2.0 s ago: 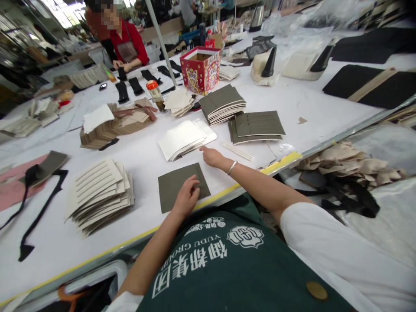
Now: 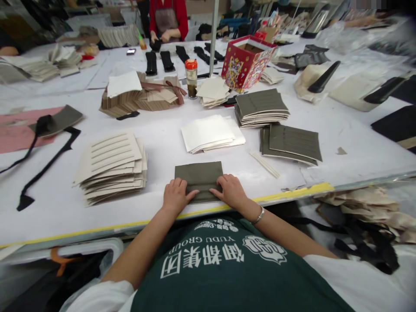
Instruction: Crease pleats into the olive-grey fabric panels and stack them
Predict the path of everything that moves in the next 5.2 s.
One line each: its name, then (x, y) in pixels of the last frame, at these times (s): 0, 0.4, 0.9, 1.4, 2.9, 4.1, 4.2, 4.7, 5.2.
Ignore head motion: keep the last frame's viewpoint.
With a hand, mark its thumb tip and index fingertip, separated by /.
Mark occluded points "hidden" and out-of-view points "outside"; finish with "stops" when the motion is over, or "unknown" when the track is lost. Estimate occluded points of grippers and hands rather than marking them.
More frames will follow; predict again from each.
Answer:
flat cream creasing stick: (265, 164) (265, 164) (265, 164) (265, 164) (257, 158) (227, 159) (233, 176) (204, 163) (209, 196)
left hand: (198, 191)/(190, 187) (191, 185)/(185, 183) (193, 177)/(188, 177) (195, 174)/(191, 171) (201, 194)/(194, 175) (205, 183)/(196, 168) (204, 182)/(196, 168) (185, 179)/(186, 168) (185, 179)/(186, 168)
right hand: (211, 189)/(215, 185) (213, 184)/(217, 180) (209, 176)/(212, 174) (207, 171)/(208, 169) (257, 163)/(259, 155) (222, 157)/(223, 161) (227, 170)/(227, 175) (200, 164)/(198, 165) (198, 193)/(199, 196)

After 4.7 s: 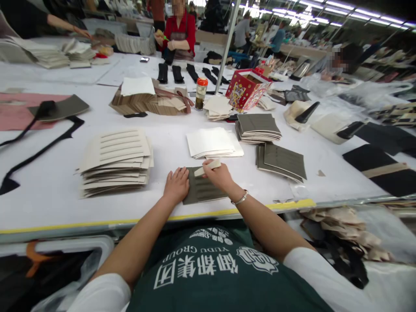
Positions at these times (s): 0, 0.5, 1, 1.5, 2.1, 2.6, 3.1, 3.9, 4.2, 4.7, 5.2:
olive-grey fabric panel: (203, 185) (205, 184) (203, 182) (193, 187) stops
flat cream creasing stick: (207, 167) (208, 198) (263, 201) (234, 184) (211, 165) (207, 167) (213, 173) (217, 175) (231, 194) (205, 172) (212, 181)
left hand: (188, 180)/(189, 171) (188, 180)/(189, 170) (232, 186)/(226, 172) (208, 205)/(207, 189) (208, 204)/(207, 189) (208, 204)/(207, 189) (208, 204)/(207, 189) (208, 203)/(208, 189) (205, 204)/(203, 185) (196, 210)/(188, 184) (196, 210)/(189, 184)
right hand: (206, 167)/(203, 168) (203, 194)/(202, 197) (254, 196)/(253, 198) (225, 184)/(222, 186) (205, 164)/(204, 168) (203, 168)/(202, 170) (209, 176)/(207, 178) (213, 175)/(212, 179) (223, 194)/(222, 199) (202, 171)/(201, 173) (207, 183)/(207, 186)

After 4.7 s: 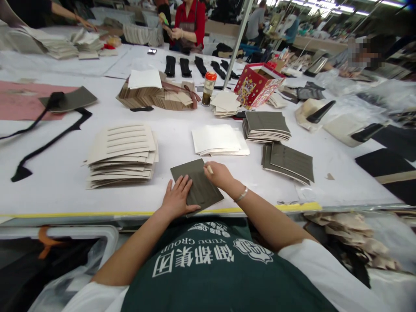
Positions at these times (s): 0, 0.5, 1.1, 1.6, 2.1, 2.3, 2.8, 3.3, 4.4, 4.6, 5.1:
flat cream creasing stick: (209, 170) (216, 179) (221, 193) (206, 179) (204, 177) (213, 198) (204, 200) (194, 171) (189, 175) (201, 202) (199, 203)
left hand: (198, 207)/(191, 181) (198, 207)/(192, 181) (198, 208)/(193, 181) (199, 208)/(193, 181) (200, 209)/(193, 182) (199, 210)/(191, 180) (199, 210)/(189, 179) (190, 210)/(182, 180) (191, 210)/(183, 179) unknown
right hand: (205, 168)/(205, 170) (210, 181)/(210, 183) (213, 191)/(212, 195) (201, 180)/(201, 184) (199, 178)/(198, 182) (206, 195)/(206, 203) (198, 194)/(198, 198) (192, 173)/(192, 176) (187, 179)/(187, 183) (193, 196)/(194, 202) (194, 201)/(194, 206)

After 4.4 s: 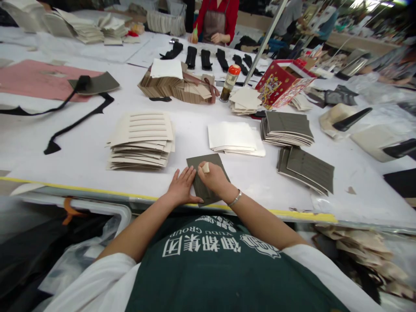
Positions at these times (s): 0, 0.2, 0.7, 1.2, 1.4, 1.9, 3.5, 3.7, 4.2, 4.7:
olive-grey fabric panel: (209, 179) (210, 178) (210, 178) (209, 179) (210, 179) (222, 185) (313, 167) stops
flat cream creasing stick: (205, 167) (215, 194) (213, 195) (199, 171) (220, 202) (266, 218) hidden hidden (287, 180) (287, 180)
cream ribbed backing panel: (142, 127) (142, 127) (142, 127) (142, 127) (142, 127) (142, 127) (145, 127) (133, 85) (217, 182) (220, 183)
right hand: (201, 171)/(201, 175) (206, 188)/(206, 194) (206, 193)/(206, 198) (195, 174)/(194, 177) (214, 202)/(213, 208) (258, 206)/(253, 209) unknown

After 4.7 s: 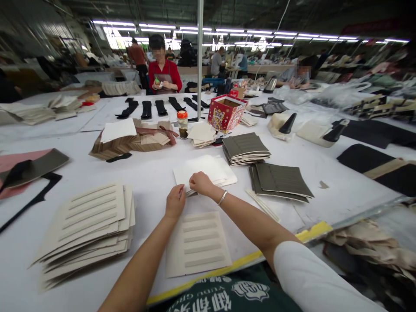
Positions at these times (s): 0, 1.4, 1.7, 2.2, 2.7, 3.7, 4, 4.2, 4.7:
olive-grey fabric panel with white underside: (200, 172) (215, 182) (227, 209) (206, 221) (199, 233) (197, 235) (196, 234) (196, 233) (200, 236)
left hand: (183, 190)/(185, 185) (207, 199)/(216, 193) (212, 238)/(225, 236) (193, 235)/(187, 224) (188, 249)/(181, 244) (188, 244)/(182, 236) (187, 243)/(182, 236) (188, 242)/(182, 236) (182, 255)/(175, 241)
right hand: (192, 185)/(192, 186) (236, 171)/(232, 177) (251, 200)/(243, 204) (239, 231)/(232, 235) (230, 252)/(236, 250) (232, 253)/(236, 258) (233, 254)/(234, 257) (232, 252)/(234, 254) (231, 256)/(236, 261)

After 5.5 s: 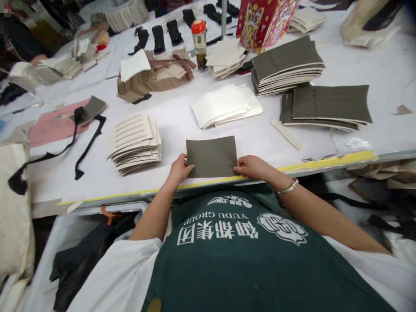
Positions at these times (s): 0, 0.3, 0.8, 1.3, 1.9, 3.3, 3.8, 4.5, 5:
left hand: (194, 166)/(190, 160) (194, 166)/(192, 151) (218, 186)/(221, 174) (235, 181)/(237, 172) (238, 167)/(235, 167) (225, 162)/(227, 160) (212, 185)/(215, 176) (212, 174)/(207, 170) (212, 170)/(205, 161)
right hand: (235, 169)/(240, 173) (235, 169)/(239, 173) (235, 168)/(239, 171) (234, 157)/(241, 161) (237, 156)/(238, 158) (241, 135)/(239, 129) (224, 179)/(219, 177) (220, 172)/(221, 169) (219, 167)/(220, 160)

